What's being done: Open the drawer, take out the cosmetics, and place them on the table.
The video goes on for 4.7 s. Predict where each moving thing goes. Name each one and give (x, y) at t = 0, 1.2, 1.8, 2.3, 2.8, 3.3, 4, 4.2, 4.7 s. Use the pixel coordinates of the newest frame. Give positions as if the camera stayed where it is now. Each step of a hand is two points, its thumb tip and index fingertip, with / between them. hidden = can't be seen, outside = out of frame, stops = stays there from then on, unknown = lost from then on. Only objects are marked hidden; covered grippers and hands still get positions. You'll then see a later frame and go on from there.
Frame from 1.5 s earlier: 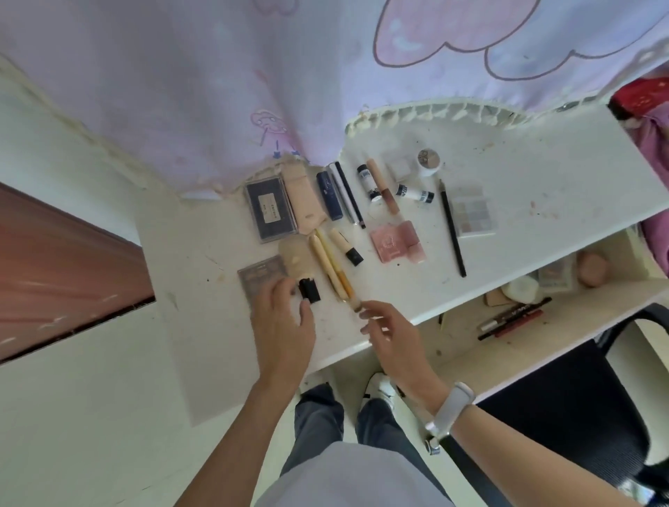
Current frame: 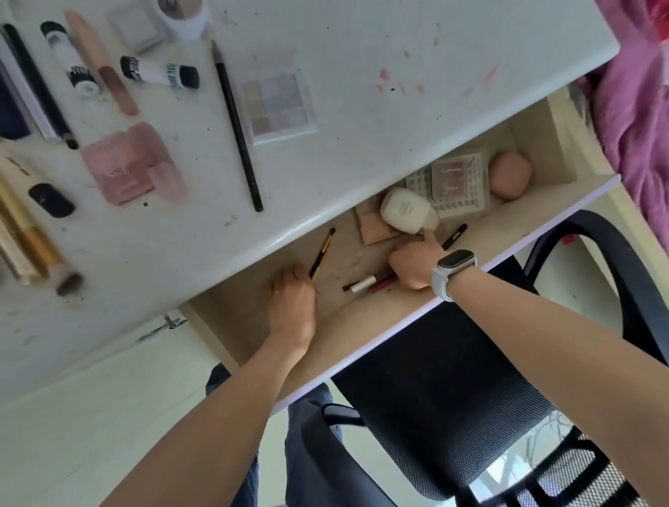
thin black and yellow brush: (321, 256) outside outside outside outside outside outside hidden hidden
bunch of red, black and brown makeup pencils: (392, 277) (113, 219) outside outside outside outside stops
white oval cosmetic bottle: (408, 211) (408, 211) (408, 211) (408, 211) (408, 211) (408, 211) (408, 211) (408, 211) (409, 226)
left hand: (306, 288)/(300, 281) outside outside outside outside outside (252, 262)/(272, 239) (358, 273)/(370, 255) (380, 235)/(385, 206)
right hand: (407, 262)/(410, 275) (127, 250)/(110, 241) outside outside outside outside (359, 241)/(341, 223) (430, 247)/(424, 235) (402, 223)/(419, 201)

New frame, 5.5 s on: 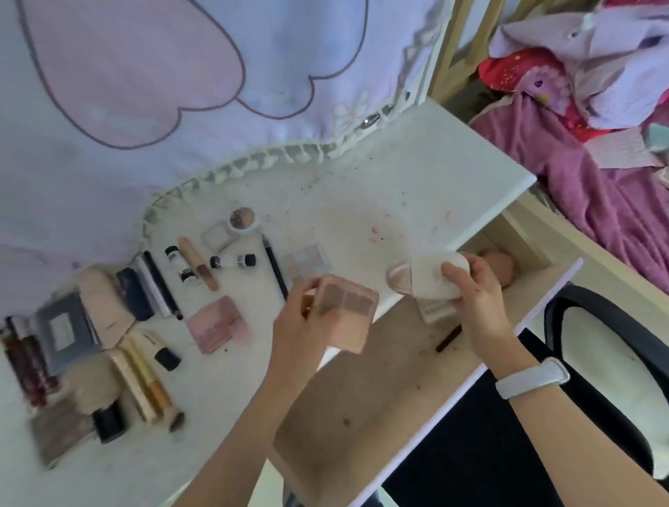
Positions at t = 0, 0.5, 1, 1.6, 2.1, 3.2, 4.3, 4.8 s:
brown square eyeshadow palette: (343, 314) (276, 198) (294, 207) (284, 206) stops
white oval cosmetic bottle: (431, 276) (325, 187) stops
clear false eyelash tray: (437, 307) (437, 307) (437, 307) (437, 307) (437, 307) (466, 313) (364, 223) (367, 223)
small clear square blush compact: (450, 284) (450, 284) (450, 284) (450, 284) (446, 289) (515, 281) (411, 218) (418, 193)
left hand: (329, 302)/(326, 278) (252, 187)/(249, 180) (273, 195)/(270, 186) (421, 336)/(424, 318) (421, 338)/(421, 307) (443, 304)/(440, 288) (352, 269)/(362, 245) (351, 272)/(364, 247)
right hand: (436, 261)/(444, 252) (329, 180)/(342, 174) (344, 182)/(353, 176) (467, 295)/(464, 283) (445, 299)/(463, 278) (520, 290)/(516, 278) (416, 219)/(434, 202) (433, 196)/(442, 184)

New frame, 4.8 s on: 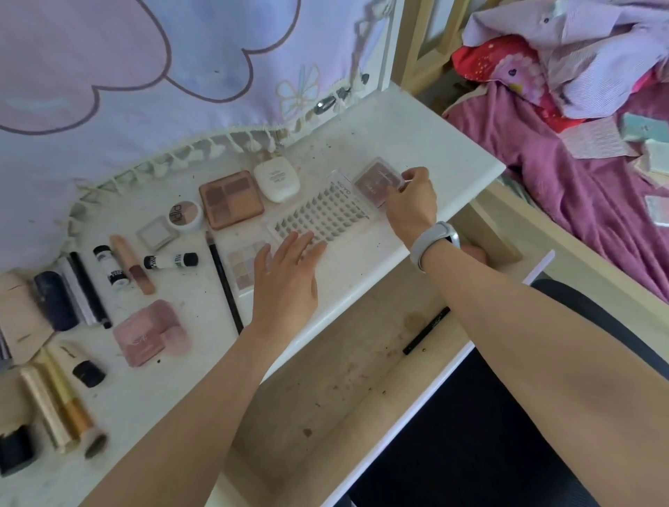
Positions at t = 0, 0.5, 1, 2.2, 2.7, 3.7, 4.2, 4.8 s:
black eyeliner pen: (425, 331) (425, 331) (430, 326) (56, 439) outside outside stops
round pink compact: (474, 254) (474, 254) (456, 269) (146, 404) outside outside stops
long yellow makeup brush: (287, 353) (287, 353) (287, 353) (287, 353) (287, 353) (287, 353) (287, 353) (290, 336)
left hand: (304, 269)/(319, 242) (417, 327)/(425, 314) (416, 338)/(418, 331) (60, 470)/(58, 453) outside outside (282, 468)/(284, 437) (305, 391)/(299, 364)
right hand: (395, 185)/(404, 172) (486, 259)/(480, 243) (456, 267)/(461, 253) (153, 403)/(158, 373) outside/(9, 483) (145, 494)/(140, 468) (365, 451)/(358, 421) (387, 420)/(384, 398)

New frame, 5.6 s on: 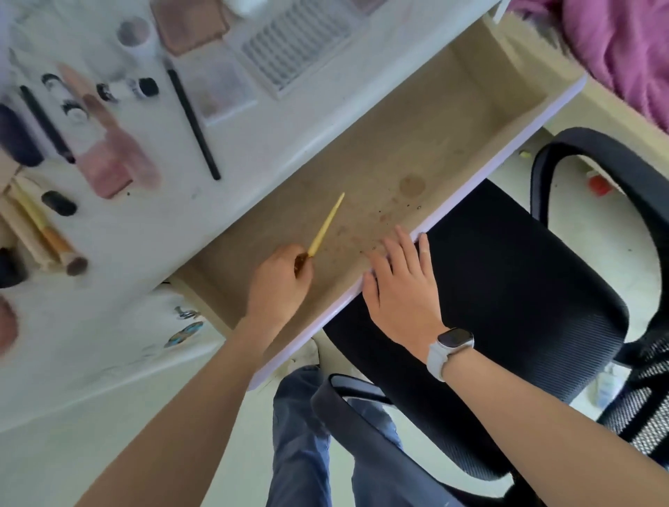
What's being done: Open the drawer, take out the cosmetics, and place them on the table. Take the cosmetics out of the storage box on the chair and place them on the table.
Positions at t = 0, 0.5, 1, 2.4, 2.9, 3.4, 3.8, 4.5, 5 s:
wooden drawer with lilac front: (376, 204) (376, 204) (376, 204) (352, 199) (332, 175) (317, 168) (349, 132) hidden hidden
long yellow makeup brush: (322, 232) (145, 201) (169, 144) (176, 159) (176, 159) (176, 159) (176, 159) hidden hidden
left hand: (309, 258)/(307, 264) (152, 214)/(155, 212) (179, 157)/(164, 173) (299, 297)/(294, 285) (280, 243)/(253, 192) (253, 232)/(249, 186) (168, 235)/(153, 199) unknown
right hand: (372, 266)/(378, 263) (320, 283)/(314, 264) (331, 288)/(342, 284) (406, 213)/(384, 177) (365, 176)/(333, 117) (363, 161)/(344, 122) (250, 166)/(243, 143) unknown

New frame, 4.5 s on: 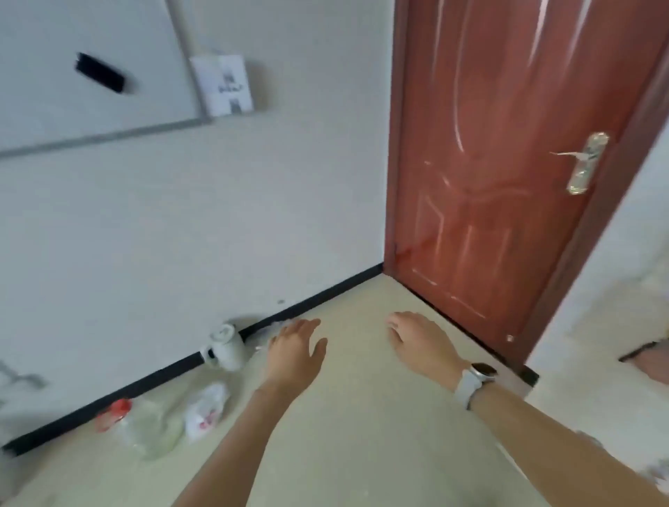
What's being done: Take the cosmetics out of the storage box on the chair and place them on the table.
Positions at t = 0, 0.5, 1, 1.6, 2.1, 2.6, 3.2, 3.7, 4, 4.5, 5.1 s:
left hand: (322, 336)/(318, 316) outside unknown
right hand: (391, 325)/(394, 334) outside unknown

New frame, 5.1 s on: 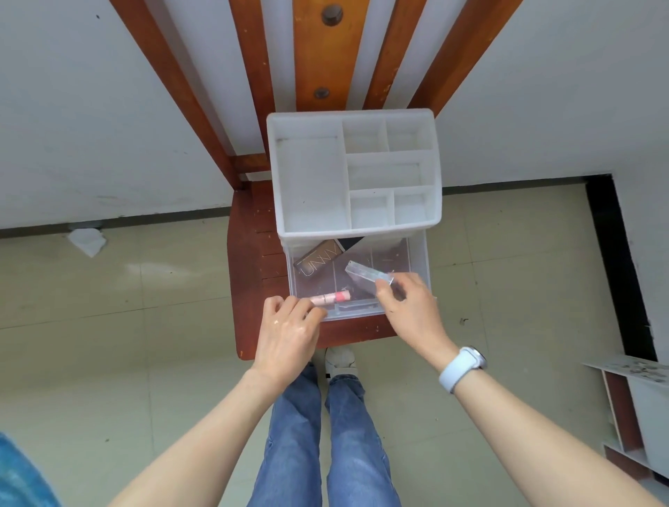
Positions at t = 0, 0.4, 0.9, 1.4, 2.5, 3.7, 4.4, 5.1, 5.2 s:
clear plastic storage box drawer: (359, 277) (359, 277) (359, 277) (359, 277) (359, 277) (360, 261) (353, 238) (353, 238) hidden
square silver compact: (370, 278) (357, 291) (285, 294) (253, 296) (252, 297) (258, 325) (279, 320) outside outside
foundation bottle with dark cap: (326, 253) (326, 253) (326, 253) (328, 259) (246, 300) (258, 330) (278, 312) hidden hidden
pink lip balm tube: (328, 299) (328, 299) (328, 299) (328, 299) (328, 299) (391, 301) (313, 340) outside outside
left hand: (304, 319)/(317, 315) (318, 320)/(320, 277) (286, 300)/(286, 293) (256, 297)/(254, 288) (252, 285)/(251, 278) (261, 312)/(261, 307) (292, 297)/(292, 292) outside outside
right hand: (378, 279)/(378, 289) (370, 283)/(370, 288) (349, 260)/(344, 262) (321, 254)/(328, 265) (329, 289)/(324, 273) (365, 286)/(364, 277) (290, 344)/(312, 277) outside outside

